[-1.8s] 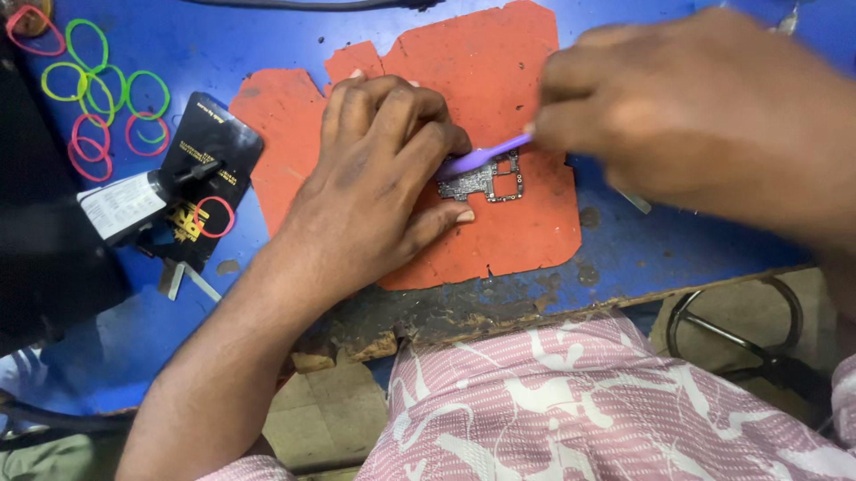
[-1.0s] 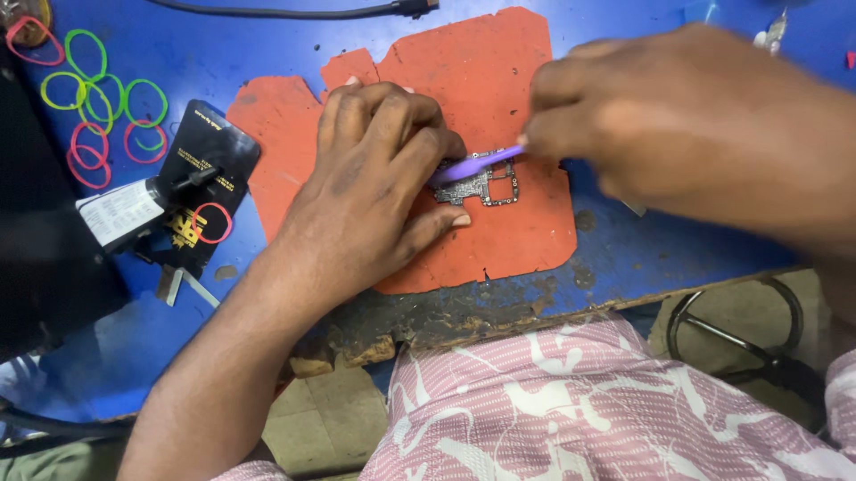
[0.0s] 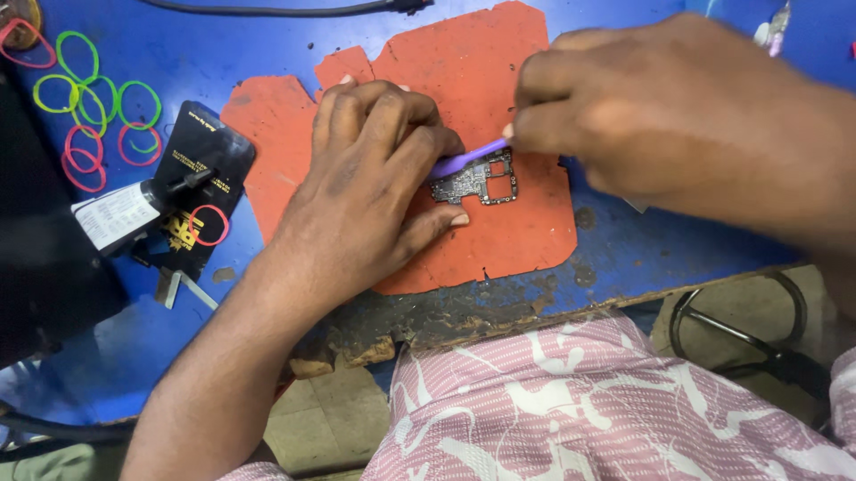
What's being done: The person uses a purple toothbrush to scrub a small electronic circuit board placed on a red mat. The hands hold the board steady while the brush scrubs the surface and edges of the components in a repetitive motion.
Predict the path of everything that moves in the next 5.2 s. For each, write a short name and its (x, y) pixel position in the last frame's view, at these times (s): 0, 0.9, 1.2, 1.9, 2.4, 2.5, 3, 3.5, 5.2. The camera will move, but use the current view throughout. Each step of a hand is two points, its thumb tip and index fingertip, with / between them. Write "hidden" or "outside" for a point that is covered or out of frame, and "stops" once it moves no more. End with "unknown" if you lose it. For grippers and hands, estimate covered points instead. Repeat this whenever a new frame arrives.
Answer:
purple toothbrush: (495, 147) (523, 137) (535, 140) (521, 150) (522, 163) (540, 155) (486, 173) (527, 129) (399, 151)
left hand: (459, 225)/(450, 143) (460, 225)/(452, 147) (460, 227)/(452, 147) (460, 228)/(452, 147) (460, 227)/(448, 148) (463, 226)/(451, 150) (460, 224)/(448, 148) (459, 223)/(450, 147) (366, 156)/(389, 143)
right hand: (601, 160)/(544, 140) (617, 145)/(542, 122) (623, 141)/(551, 128) (635, 185)/(557, 146) (634, 183)/(550, 156) (632, 149)/(567, 144) (588, 181)/(535, 169) (624, 118)/(542, 111) (562, 46)/(555, 20)

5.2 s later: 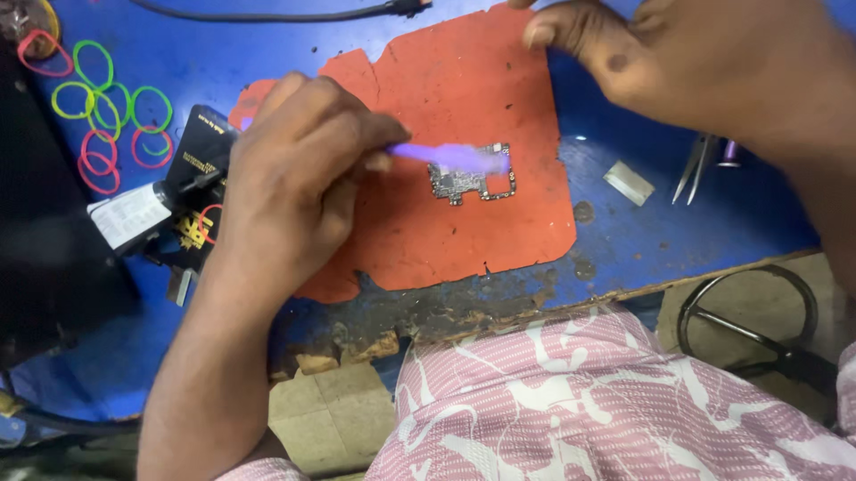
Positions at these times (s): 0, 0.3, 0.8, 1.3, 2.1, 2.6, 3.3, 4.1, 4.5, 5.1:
purple toothbrush: (391, 148) (382, 146) (388, 153) (397, 160) (380, 142) (396, 154) (392, 151) (435, 165) (416, 169) (405, 169)
left hand: (360, 155)/(380, 141) (350, 147)/(357, 143) (358, 149)/(361, 155) (365, 155)/(374, 158) (374, 144)/(371, 151) (372, 160)/(373, 160) (368, 163)/(370, 159) (407, 175)/(406, 169) (391, 173)/(391, 168) (380, 186)/(387, 171)
right hand: (547, 45)/(540, 21) (546, 99)/(515, 88) (536, 137)/(491, 113) (544, 135)/(493, 116) (544, 141)/(495, 126) (541, 140)/(493, 125) (549, 139)/(494, 121) (548, 134)/(504, 120) (555, 141)/(500, 125) (555, 146)/(495, 127)

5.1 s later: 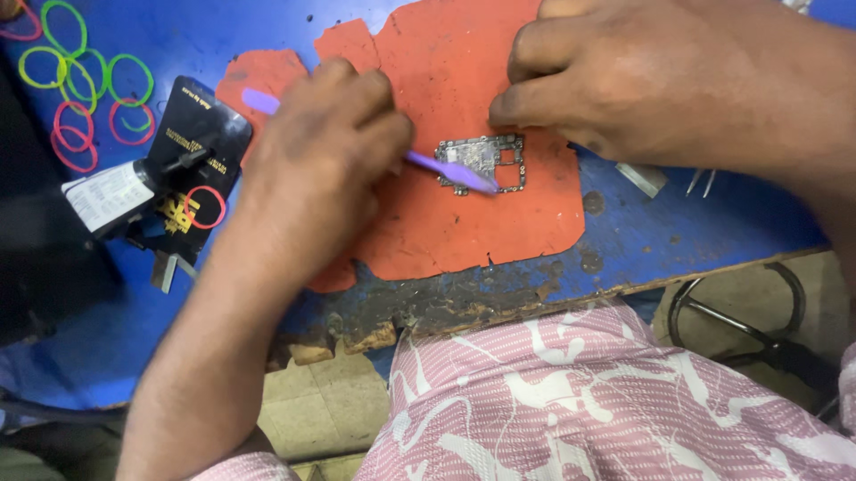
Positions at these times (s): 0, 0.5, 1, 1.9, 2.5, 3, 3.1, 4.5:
purple toothbrush: (405, 155) (431, 171) (387, 146) (378, 139) (385, 149) (403, 166) (389, 148) (417, 155)
left hand: (377, 172)/(386, 157) (403, 177)/(417, 159) (357, 161)/(370, 151) (361, 154)/(374, 143) (365, 166)/(378, 151) (372, 175)/(384, 161) (357, 165)/(373, 141) (380, 172)/(394, 154)
right hand: (567, 132)/(504, 111) (565, 135)/(496, 114) (553, 153)/(500, 133) (550, 159)/(509, 136) (560, 155)/(503, 136) (560, 157)/(501, 143) (556, 162)/(499, 144) (557, 158)/(528, 148)

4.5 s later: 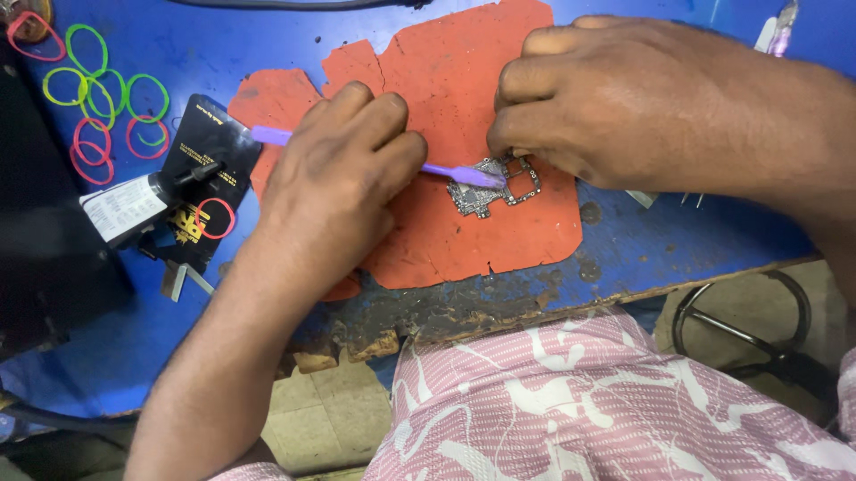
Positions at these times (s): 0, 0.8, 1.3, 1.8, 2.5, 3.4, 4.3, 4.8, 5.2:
purple toothbrush: (420, 167) (428, 173) (406, 161) (443, 179) (430, 160) (416, 153) (445, 180) stops
left hand: (383, 183)/(397, 166) (391, 192)/(406, 174) (380, 185)/(400, 162) (413, 188)/(423, 173) (411, 179)/(422, 164) (406, 166)/(409, 156) (407, 204)/(421, 181) (397, 214)/(413, 187) (400, 206)/(410, 185)
right hand: (555, 170)/(527, 160) (549, 172)/(528, 159) (551, 171)/(526, 159) (552, 168)/(533, 158) (557, 166)/(528, 151) (554, 167)/(519, 152) (531, 160)/(519, 133) (536, 210)/(523, 144) (527, 208)/(527, 134)

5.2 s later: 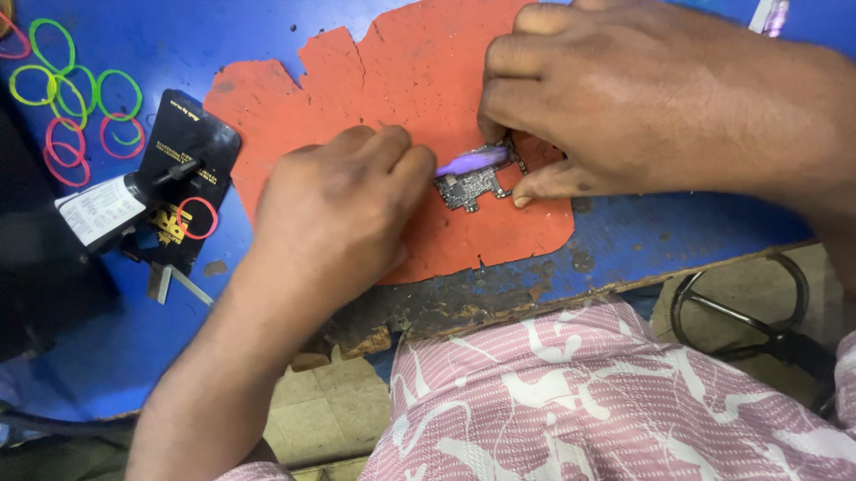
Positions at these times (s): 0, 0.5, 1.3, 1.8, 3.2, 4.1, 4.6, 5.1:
purple toothbrush: (439, 171) (455, 166) (442, 166) (453, 173) (405, 170) (401, 171) (466, 117) (509, 101)
small circuit board: (479, 178) (488, 179) (481, 178) (485, 178) (481, 178) (470, 194) (470, 194) (483, 198)
left hand: (391, 203)/(401, 182) (409, 198)/(408, 191) (388, 209)/(399, 185) (401, 214)/(407, 199) (370, 198)/(372, 187) (426, 186)/(408, 139) (409, 160)/(414, 121) (477, 242)/(444, 167)
right hand: (522, 202)/(521, 126) (521, 206)/(519, 130) (528, 205)/(517, 131) (527, 206)/(513, 129) (535, 213)/(506, 129) (480, 192)/(448, 153) (503, 98)/(493, 92) (531, 53)/(521, 67)

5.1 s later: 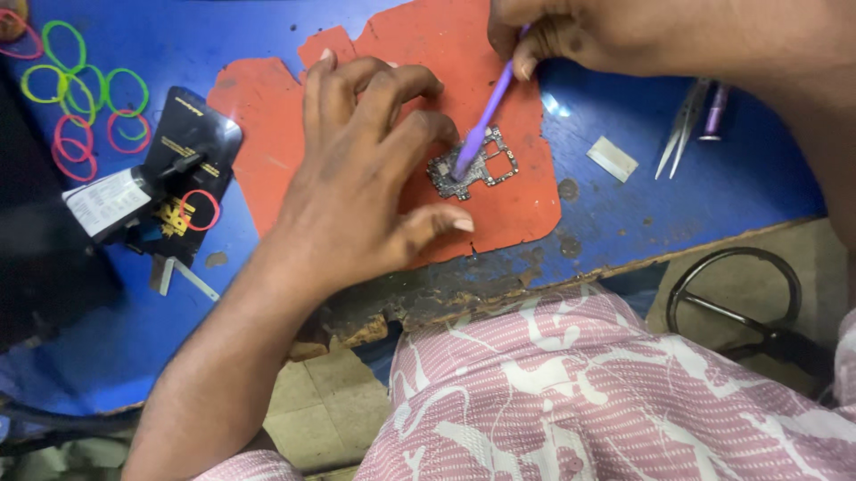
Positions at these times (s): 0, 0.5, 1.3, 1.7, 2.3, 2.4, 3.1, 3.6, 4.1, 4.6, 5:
purple toothbrush: (502, 87) (497, 88) (498, 81) (483, 104) (493, 99) (495, 98) (519, 84) (499, 113) (492, 93) (509, 64) (495, 86)
left hand: (471, 220)/(436, 144) (455, 202)/(445, 144) (451, 199)/(434, 134) (448, 201)/(437, 133) (449, 204)/(434, 139) (448, 206)/(431, 140) (430, 200)/(431, 142) (432, 205)/(432, 145) stops
right hand: (521, 38)/(512, 52) (510, 70)/(510, 46) (499, 81)/(510, 56) (529, 73)/(530, 64) unknown

